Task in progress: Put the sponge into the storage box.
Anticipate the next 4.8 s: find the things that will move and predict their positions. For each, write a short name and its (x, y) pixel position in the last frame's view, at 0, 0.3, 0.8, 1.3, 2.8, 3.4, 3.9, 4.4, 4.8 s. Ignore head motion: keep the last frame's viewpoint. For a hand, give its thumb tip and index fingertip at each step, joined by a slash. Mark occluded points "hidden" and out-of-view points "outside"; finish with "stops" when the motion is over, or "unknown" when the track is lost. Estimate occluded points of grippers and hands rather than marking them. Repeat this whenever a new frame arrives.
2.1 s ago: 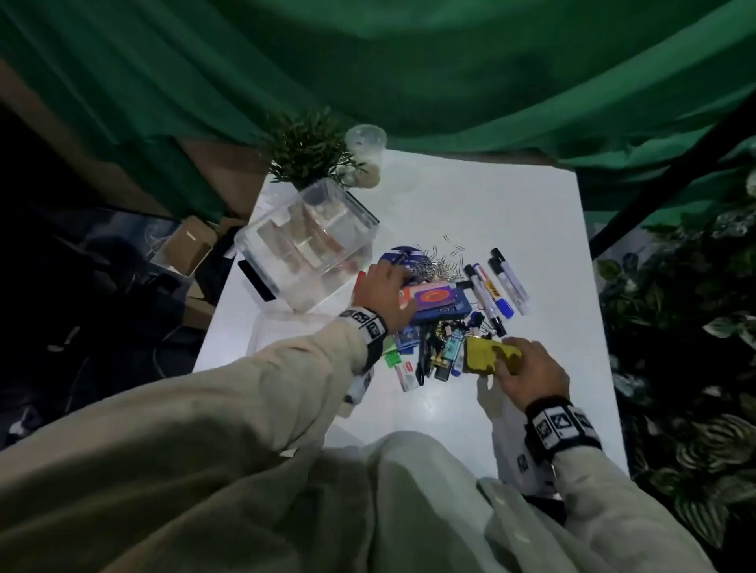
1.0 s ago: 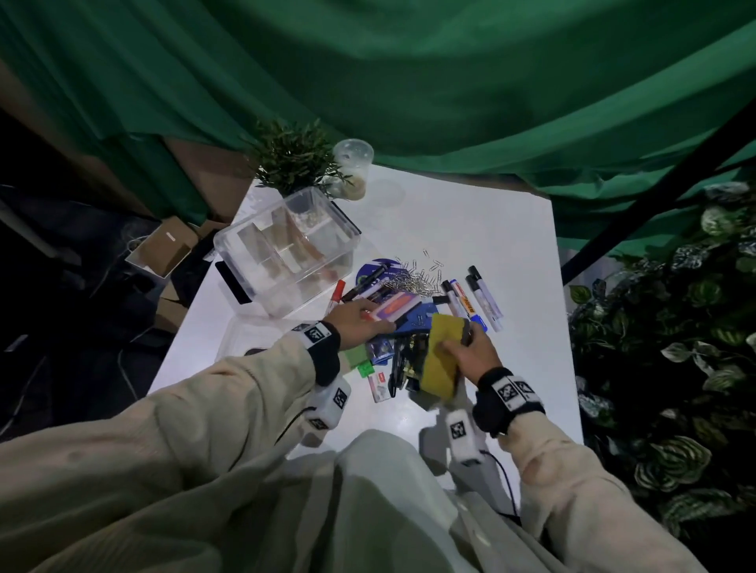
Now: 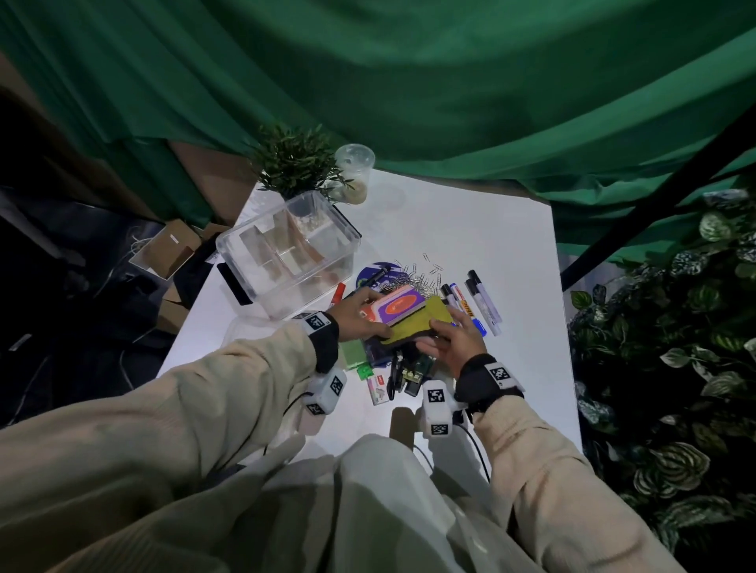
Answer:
yellow sponge: (418, 321) (413, 324) hidden hidden (271, 264) stops
orange and purple packaged sponge: (396, 305) (405, 307) (291, 259) (245, 239) hidden hidden hidden hidden hidden
dark blue sponge eraser: hidden hidden hidden hidden (412, 317) (419, 318) (384, 306) (360, 267) (260, 242)
left hand: (393, 332)/(384, 301) (396, 331)/(401, 287) (282, 269)/(278, 219) (242, 273)/(228, 228) (388, 333)/(386, 304) (410, 336)/(397, 308) (363, 310)/(387, 284) (303, 269)/(307, 238) (238, 270)/(219, 242)
right hand: (430, 326)/(440, 309) (426, 314)/(420, 297) (303, 275)/(316, 264) (241, 259)/(260, 241) (424, 358)/(417, 350) (438, 354)/(431, 341) (404, 328)/(410, 298) (373, 281)/(385, 272) (278, 241)/(277, 230)

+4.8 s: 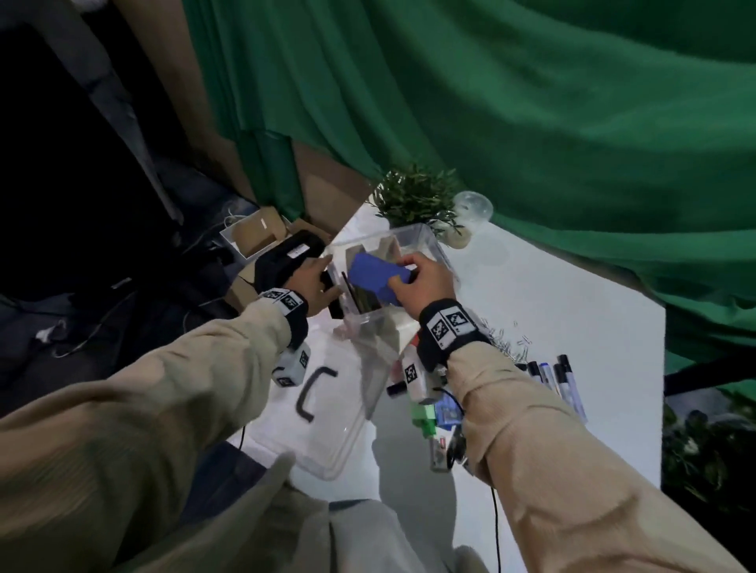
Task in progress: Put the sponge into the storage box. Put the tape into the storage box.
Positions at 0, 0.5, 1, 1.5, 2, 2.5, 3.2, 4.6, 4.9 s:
dark blue sponge eraser: (378, 275) (356, 275) (347, 270) (351, 286) (350, 284) (353, 283) (359, 292) stops
green sticky note pad: (423, 411) (423, 411) (423, 411) (423, 411) (423, 411) (423, 411) (423, 411) (451, 406) (494, 427)
small light blue box: (448, 410) (448, 410) (448, 410) (448, 410) (448, 410) (448, 410) (448, 410) (491, 421) (507, 443)
left hand: (339, 289)/(328, 256) (335, 291)/(328, 258) (333, 291)/(325, 257) (336, 292)/(328, 255) (337, 292)/(328, 255) (335, 297)/(330, 258) (420, 386)/(430, 380) (458, 402)/(450, 396) (507, 419)/(494, 416)
right hand: (394, 279)/(394, 266) (364, 267)/(360, 260) (351, 264)/(353, 262) (358, 282)/(360, 273) (360, 291)/(360, 293) (362, 315)/(367, 309) (472, 422)/(469, 416) (481, 418)/(493, 406) (518, 407)/(500, 410)

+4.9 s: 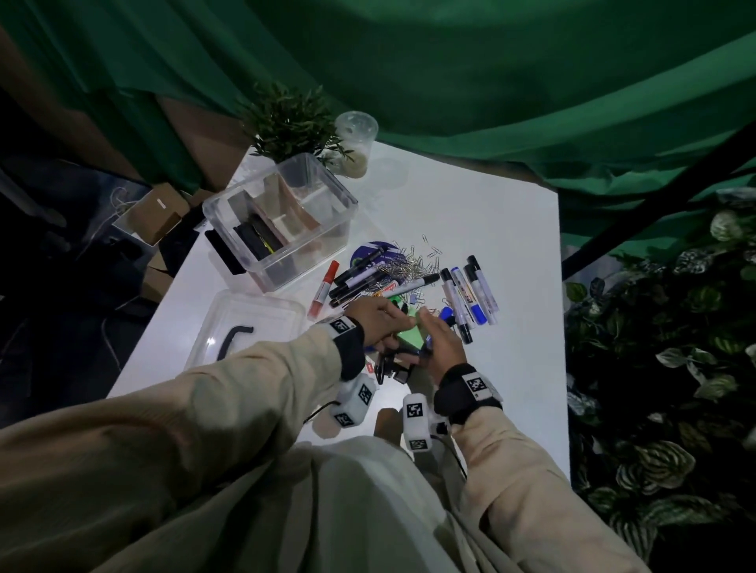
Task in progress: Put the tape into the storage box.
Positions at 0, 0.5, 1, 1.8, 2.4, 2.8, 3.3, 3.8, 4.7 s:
green sticky note pad: (411, 336) (460, 351) (457, 359) (442, 367) (440, 368) (430, 367) (428, 367) (417, 344) (254, 231)
small light blue box: (426, 346) hidden hidden hidden hidden hidden hidden hidden (267, 225)
small white and red box: (367, 377) (367, 377) (367, 377) (367, 377) (367, 377) (367, 377) (366, 378) (357, 350) hidden
left hand: (414, 322)/(404, 323) (370, 346)/(366, 324) (373, 327)/(361, 329) (366, 339)/(380, 308) (350, 302)/(352, 294) (376, 349)/(365, 312) (361, 387)/(362, 368) (365, 362)/(363, 329) (223, 192)/(229, 192)
right hand: (424, 309)/(413, 318) (466, 338)/(461, 341) (458, 344)/(453, 353) (439, 356)/(447, 357) (433, 357)/(441, 357) (421, 356)/(431, 356) (422, 356)/(434, 353) (413, 334)/(425, 329) (230, 236)/(255, 199)

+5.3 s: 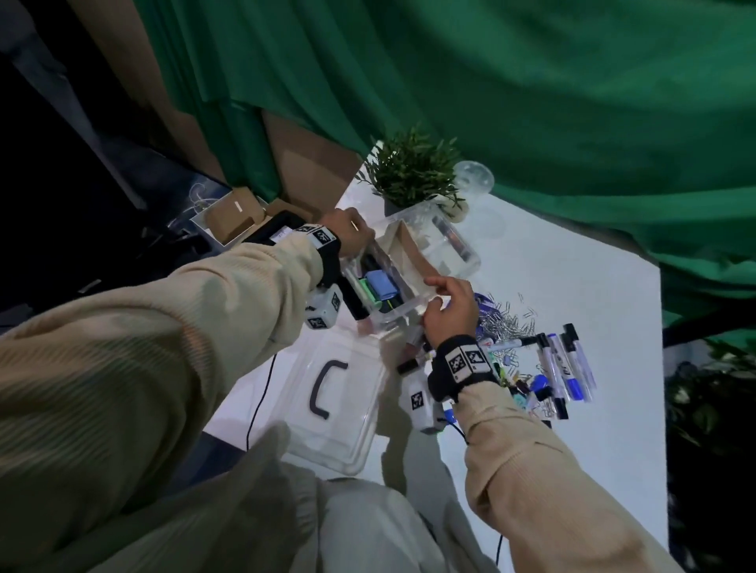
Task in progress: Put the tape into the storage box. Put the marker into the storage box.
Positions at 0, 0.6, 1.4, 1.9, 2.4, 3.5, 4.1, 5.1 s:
red marker: (419, 331) (419, 331) (417, 332) (414, 326) (414, 321) (440, 349) (420, 274) hidden
black-capped marker: (462, 338) (462, 338) (462, 338) (462, 338) (462, 338) (449, 334) (435, 293) hidden
white marker with black cap: (509, 344) (509, 344) (509, 344) (493, 347) (482, 335) (484, 338) (475, 330) (432, 244)
marker with orange label: (469, 355) (469, 355) (469, 355) (469, 355) (469, 355) (471, 353) (471, 354) (465, 256)
left hand: (377, 230)/(365, 236) (384, 274)/(393, 268) (432, 378)/(439, 352) (422, 338)/(404, 334) (424, 338)/(401, 328) (440, 360)/(428, 349) (441, 301)/(438, 308) (402, 244)/(410, 253)
right hand: (439, 302)/(425, 284) (515, 382)/(510, 366) (540, 418)/(537, 414) (518, 356)/(517, 344) (498, 342)/(502, 333) (469, 348)/(482, 356) (470, 343)/(481, 357) (454, 263)/(453, 272)

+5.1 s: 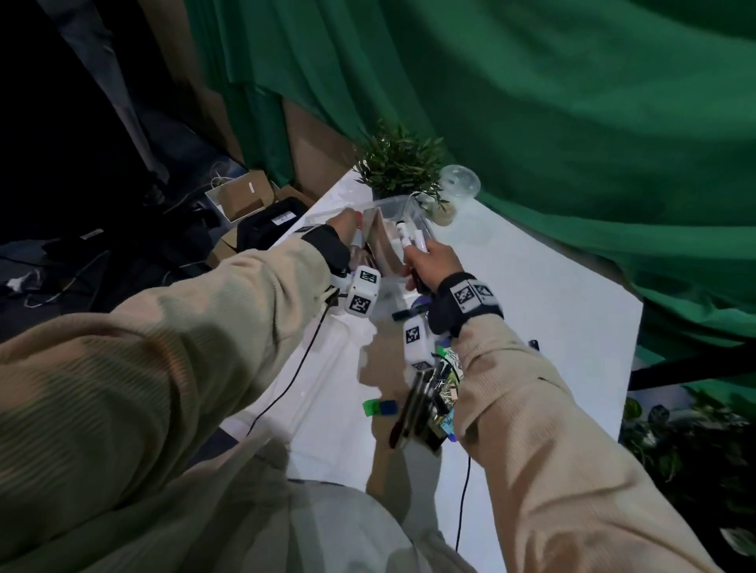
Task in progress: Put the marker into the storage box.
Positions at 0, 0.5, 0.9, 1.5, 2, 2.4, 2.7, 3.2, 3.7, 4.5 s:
white marker with black cap: (406, 239) (368, 252) stops
black marker: (412, 312) (418, 309) (423, 307) (431, 304) (423, 310) (412, 313) (406, 326) (402, 356) (406, 368) (406, 348)
bunch of whiteboard markers: (526, 373) (526, 373) (526, 373) (526, 373) (525, 376) (522, 375) (530, 380) (519, 372) (522, 391) (527, 395)
black pens: (412, 409) (412, 409) (412, 409) (412, 409) (412, 409) (412, 409) (412, 409) (412, 409) (418, 401) (431, 395)
right hand: (408, 251)/(406, 259) (381, 224)/(382, 226) (426, 280)/(411, 262) (540, 408)/(544, 401) (544, 393)/(540, 383) (533, 395)/(544, 377) (532, 396)/(547, 394) (507, 374)/(521, 386) (518, 397)/(524, 408) (511, 409)/(523, 409)

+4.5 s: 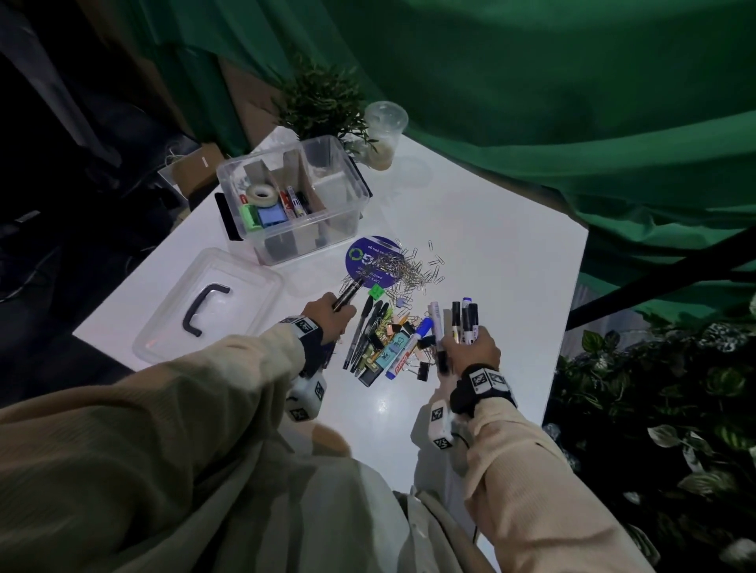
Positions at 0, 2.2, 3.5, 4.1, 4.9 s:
bunch of whiteboard markers: (458, 323) (350, 179) (296, 195) stops
black pens: (363, 332) hidden hidden (375, 323) (377, 315)
blue-capped marker: (410, 347) hidden hidden (413, 337) (409, 331)
left hand: (354, 306)/(341, 312) (280, 152)/(286, 164) (262, 169)/(262, 147) (378, 339)/(365, 325) (366, 331)/(356, 319)
right hand: (445, 338)/(459, 338) (325, 205)/(335, 207) (389, 257)/(384, 245) (402, 344)/(417, 352) (382, 342)/(409, 341)

